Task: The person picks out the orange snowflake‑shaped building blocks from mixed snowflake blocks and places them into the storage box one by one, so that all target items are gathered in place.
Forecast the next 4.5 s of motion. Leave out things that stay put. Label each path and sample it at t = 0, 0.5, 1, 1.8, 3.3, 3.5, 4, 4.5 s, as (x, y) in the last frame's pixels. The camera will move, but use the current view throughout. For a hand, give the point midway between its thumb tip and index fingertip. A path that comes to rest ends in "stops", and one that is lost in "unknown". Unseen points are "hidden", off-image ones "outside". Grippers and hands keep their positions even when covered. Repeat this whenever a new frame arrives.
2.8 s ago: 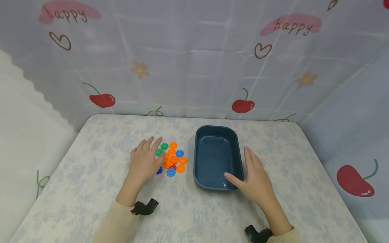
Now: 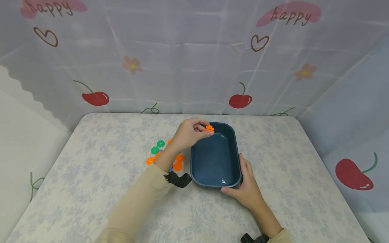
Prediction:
orange snowflake block: (210, 129) (222, 129) (222, 137) (223, 142) stops
left hand: (213, 130) (225, 129) (225, 138) (225, 144) (173, 143) stops

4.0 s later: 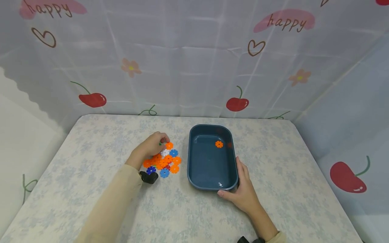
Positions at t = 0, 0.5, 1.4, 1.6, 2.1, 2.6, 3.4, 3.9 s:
orange snowflake block: (170, 146) (170, 145) (169, 145) (170, 145) (172, 140) (204, 140) (223, 147) (221, 154)
left hand: (169, 145) (171, 146) (172, 146) (173, 146) (176, 140) (207, 140) (226, 147) (225, 154)

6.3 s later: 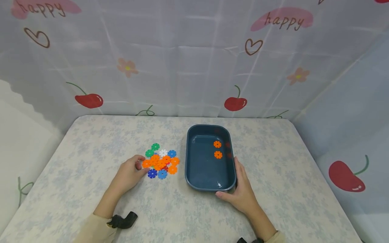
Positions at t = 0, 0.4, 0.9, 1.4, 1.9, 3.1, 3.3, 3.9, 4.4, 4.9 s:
orange snowflake block: (146, 164) (146, 164) (147, 165) (147, 166) (147, 165) (206, 152) (217, 154) (220, 161) stops
left hand: (149, 164) (149, 166) (149, 166) (149, 167) (151, 166) (210, 153) (220, 153) (225, 162) stops

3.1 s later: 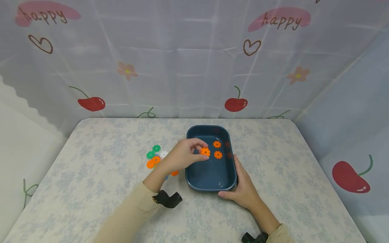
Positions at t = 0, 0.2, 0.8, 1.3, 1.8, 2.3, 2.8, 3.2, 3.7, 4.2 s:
orange snowflake block: (205, 153) (217, 155) (221, 161) stops
left hand: (210, 153) (220, 154) (225, 163) (226, 164) (224, 163) (162, 164) (155, 166) (156, 163) (155, 166) (159, 163)

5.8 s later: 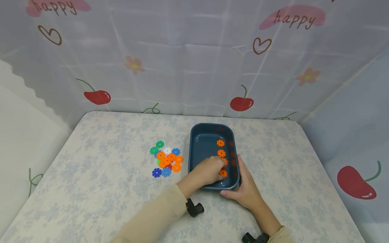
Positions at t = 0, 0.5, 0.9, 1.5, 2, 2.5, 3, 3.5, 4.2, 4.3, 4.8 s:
orange snowflake block: (167, 161) (167, 161) (167, 161) (167, 161) (167, 161) (167, 160) (163, 156) (174, 156) (211, 168) (214, 171) (218, 178)
left hand: (227, 174) (230, 174) (230, 170) (187, 158) (170, 160) (171, 160) (166, 157) (178, 156) (213, 170) (216, 172) (221, 179)

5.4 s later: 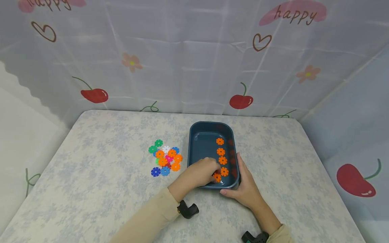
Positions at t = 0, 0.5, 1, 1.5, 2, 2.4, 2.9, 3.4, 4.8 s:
orange snowflake block: (176, 167) (176, 167) (176, 167) (176, 167) (179, 169) (179, 168) (177, 159) (195, 159) (207, 173)
left hand: (220, 178) (223, 171) (177, 157) (175, 168) (181, 170) (181, 169) (178, 159) (197, 162) (209, 175)

